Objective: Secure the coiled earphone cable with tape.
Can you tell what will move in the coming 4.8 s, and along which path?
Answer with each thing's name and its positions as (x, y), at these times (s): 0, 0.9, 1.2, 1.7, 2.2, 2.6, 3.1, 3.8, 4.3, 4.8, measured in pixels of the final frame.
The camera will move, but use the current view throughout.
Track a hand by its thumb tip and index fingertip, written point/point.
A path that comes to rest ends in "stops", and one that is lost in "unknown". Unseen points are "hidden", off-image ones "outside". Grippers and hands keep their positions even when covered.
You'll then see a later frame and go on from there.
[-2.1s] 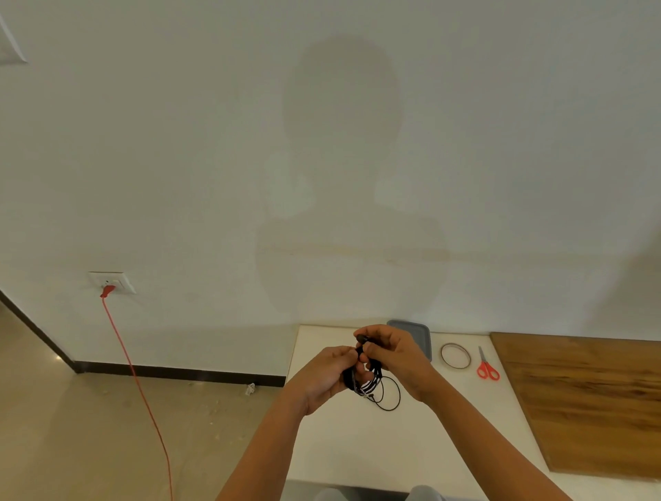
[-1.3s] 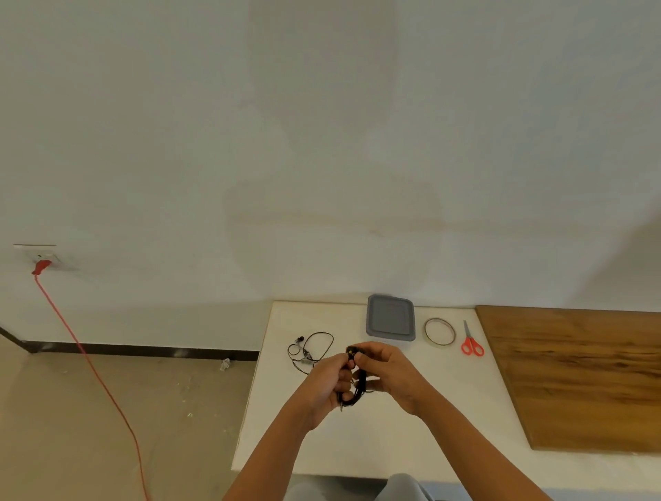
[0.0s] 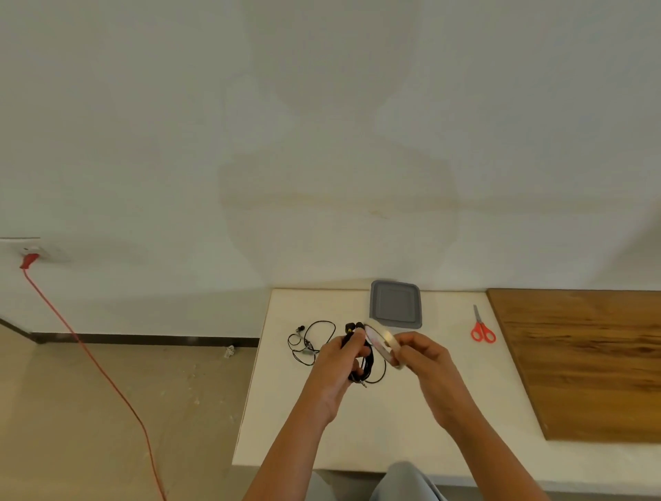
coiled black earphones: (362, 354) (325, 355) (325, 371) (316, 373) (287, 338) (303, 331) (313, 331) (318, 331) (319, 345) (312, 340)
roll of clear tape: (382, 342) (413, 478) outside outside (334, 371) (340, 360) (357, 358) (362, 359) (356, 361) (359, 368)
left hand: (361, 331)/(369, 346) (377, 333)/(396, 314) (377, 341)/(400, 317) (382, 360)/(382, 330) (387, 345)/(358, 336) (360, 330)/(351, 319) (366, 320)/(361, 309) (370, 323)/(364, 312) (370, 337)/(366, 329) (360, 327)/(357, 333)
right hand: (395, 351)/(386, 347) (418, 428)/(373, 414) (417, 428)/(436, 332) (406, 393)/(384, 357) (370, 330)/(372, 328) (370, 336)/(362, 330) (376, 339)/(374, 325) (383, 340)/(377, 326) (384, 349)/(377, 341) (379, 334)/(365, 329)

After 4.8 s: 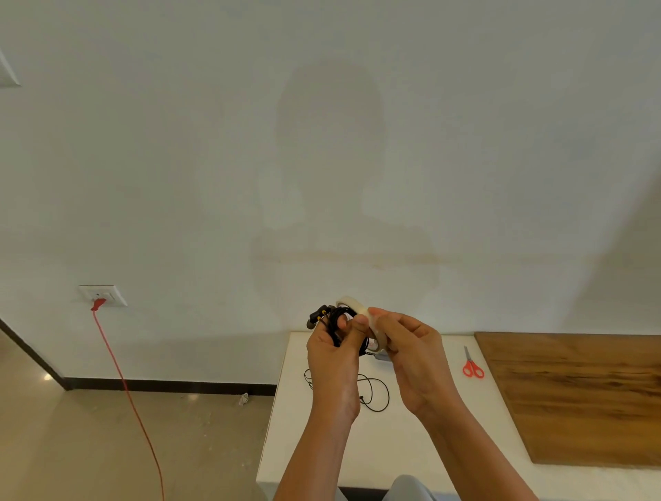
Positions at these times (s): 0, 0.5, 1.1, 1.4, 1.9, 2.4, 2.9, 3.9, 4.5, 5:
coiled black earphones: (337, 322) (329, 318) (330, 314) (326, 313) (324, 309) (329, 308) (319, 312) (336, 313) (347, 327) (360, 344)
roll of clear tape: (362, 318) (363, 325) (372, 339) (363, 336) (356, 332) (356, 329) (355, 343) (369, 360) (375, 388) (381, 410)
left hand: (363, 316)/(362, 317) (356, 307)/(349, 319) (357, 306)/(342, 320) (356, 307)/(337, 320) (357, 310)/(337, 322) (356, 311)/(340, 322) (348, 315)/(331, 324) (379, 324)/(357, 325) (387, 353)/(366, 342) (393, 370)/(374, 368)
right hand: (374, 318)/(366, 316) (380, 319)/(364, 309) (371, 323)/(376, 327) (373, 318)/(363, 307) (373, 321)/(374, 326) (370, 320)/(376, 329) (371, 325)/(366, 307) (379, 331)/(378, 333) (393, 349)/(384, 346) (387, 344)/(387, 354)

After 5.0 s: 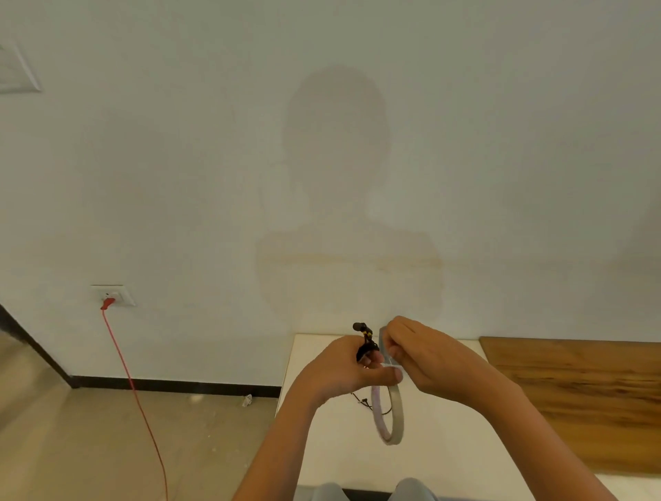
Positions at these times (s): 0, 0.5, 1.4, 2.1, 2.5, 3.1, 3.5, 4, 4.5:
coiled black earphones: (367, 345) (378, 355) (388, 361) (388, 354) (381, 350) (386, 344) (382, 344) (354, 328) (355, 330)
roll of clear tape: (387, 410) (378, 406) (371, 407) (370, 402) (362, 388) (364, 385) (358, 379) (359, 357) (365, 356)
left hand: (399, 372)/(381, 369) (393, 374)/(400, 367) (392, 377)/(385, 361) (392, 357)/(376, 361) (389, 355)/(366, 354) (391, 353)/(375, 335) (386, 351)/(371, 323) (359, 309)/(350, 315) (343, 308)/(350, 326)
right hand: (393, 346)/(393, 355) (392, 344)/(385, 348) (389, 336)/(390, 346) (381, 330)/(379, 334) (373, 331)/(375, 335) (375, 335)/(371, 348) (371, 328)/(369, 346) (363, 353)/(373, 326) (384, 336)/(376, 334)

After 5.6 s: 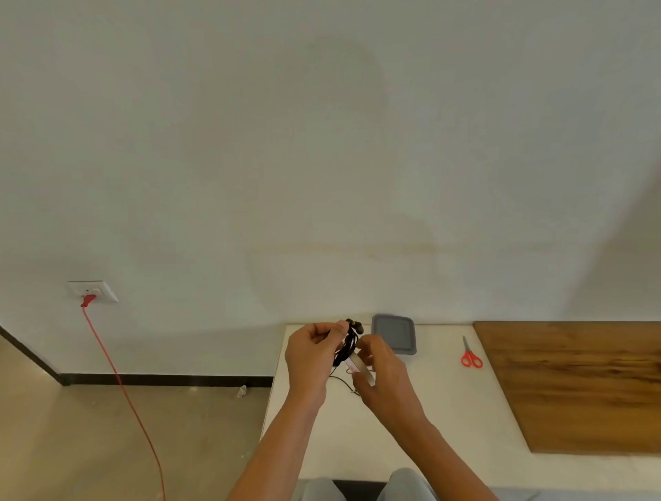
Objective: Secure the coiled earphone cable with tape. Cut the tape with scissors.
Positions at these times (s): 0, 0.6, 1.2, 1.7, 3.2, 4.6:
coiled black earphones: (348, 342) (358, 390) (353, 393) (349, 394) (348, 378) (341, 366)
roll of clear tape: (362, 368) (380, 421) (367, 426) (361, 424) (356, 399) (347, 385)
red-handled scissors: (469, 354) (469, 354) (469, 354) (451, 365) (398, 407) (371, 396)
left hand: (344, 321)/(343, 327) (362, 385)/(359, 386) (358, 392)/(353, 393) (352, 391)/(348, 391) (355, 376)/(350, 377) (345, 368)/(340, 366)
right hand: (352, 371)/(353, 347) (375, 424)/(380, 413) (411, 390)/(417, 382) (451, 379)/(456, 382) (395, 414)/(403, 414) (370, 400)/(371, 391)

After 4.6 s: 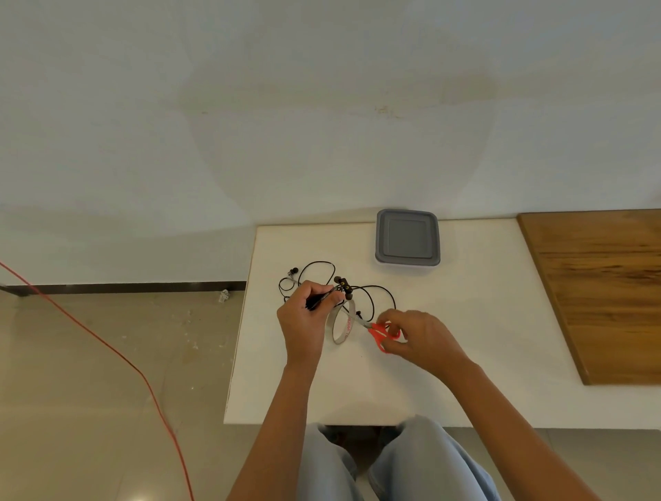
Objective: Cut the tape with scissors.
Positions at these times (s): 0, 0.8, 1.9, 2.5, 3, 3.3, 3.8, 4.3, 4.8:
coiled black earphones: (333, 293) (327, 282) (345, 270) (354, 264) (360, 278) (364, 304) (376, 350) stops
roll of clear tape: (343, 321) (334, 311) (340, 299) (343, 303) (341, 327) (342, 347) (353, 395) (350, 412) (354, 410)
red-handled scissors: (377, 330) (359, 311) (376, 295) (375, 290) (379, 309) (379, 335) (388, 384) (388, 393) (391, 387)
left hand: (339, 296)/(332, 294) (337, 283)/(329, 279) (350, 273)/(346, 266) (364, 269)/(360, 255) (369, 274)/(362, 267) (372, 297)/(366, 288) (383, 348)/(373, 344) (387, 358)/(377, 354) (383, 356)/(374, 350)
right hand: (375, 336)/(376, 321) (357, 326)/(359, 300) (379, 307)/(373, 280) (383, 306)/(375, 276) (388, 327)/(380, 302) (391, 355)/(376, 330) (400, 401)/(385, 376) (400, 406)/(384, 385) (398, 395)/(385, 384)

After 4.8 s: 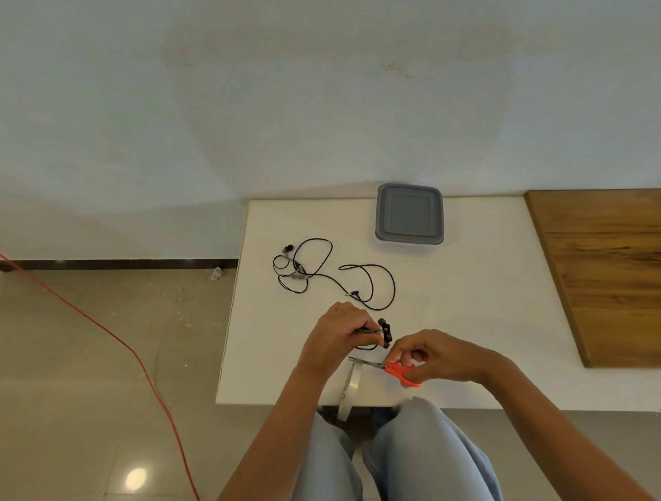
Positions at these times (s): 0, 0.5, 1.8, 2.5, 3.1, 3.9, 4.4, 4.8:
coiled black earphones: (375, 334) (368, 321) (348, 245) (358, 237) (387, 242) (385, 265) (394, 261) (400, 269)
red-handled scissors: (389, 369) (388, 358) (420, 367) stops
left hand: (381, 337)/(372, 331) (374, 318)/(368, 313) (355, 231)/(337, 233) (374, 217)/(355, 215) (375, 217)/(375, 222) (378, 253)/(384, 252) (385, 260)/(391, 253) (397, 266)/(403, 272)
right hand: (396, 377)/(383, 366) (398, 358)/(384, 349) (357, 249)/(366, 207) (347, 248)/(366, 200) (372, 229)/(394, 186) (386, 243)/(400, 204) (397, 234)/(411, 201) (409, 248)/(417, 201)

